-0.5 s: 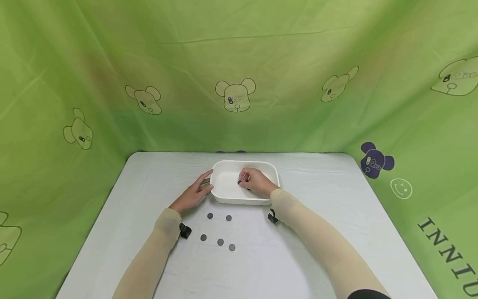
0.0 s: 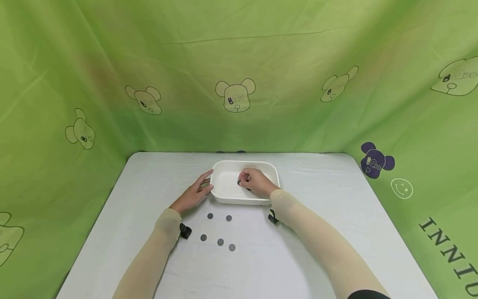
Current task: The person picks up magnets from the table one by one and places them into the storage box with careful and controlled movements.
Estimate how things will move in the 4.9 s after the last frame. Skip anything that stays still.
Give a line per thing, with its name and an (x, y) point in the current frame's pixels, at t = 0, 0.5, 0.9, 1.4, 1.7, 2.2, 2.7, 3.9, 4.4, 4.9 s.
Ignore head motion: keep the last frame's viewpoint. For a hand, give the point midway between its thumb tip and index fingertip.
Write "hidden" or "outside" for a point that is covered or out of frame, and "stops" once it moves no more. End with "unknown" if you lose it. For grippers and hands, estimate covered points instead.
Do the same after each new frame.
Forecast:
right hand: (252, 182) (252, 182) (252, 181) (252, 182) (252, 182) (256, 185) (255, 199) (243, 244) (245, 248) (245, 248)

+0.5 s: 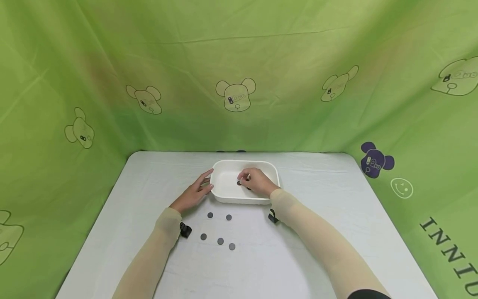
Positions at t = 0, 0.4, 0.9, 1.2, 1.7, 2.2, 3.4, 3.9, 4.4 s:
right hand: (252, 181) (252, 180) (252, 181) (253, 181) (256, 185) (255, 198) (243, 243) (245, 247) (245, 247)

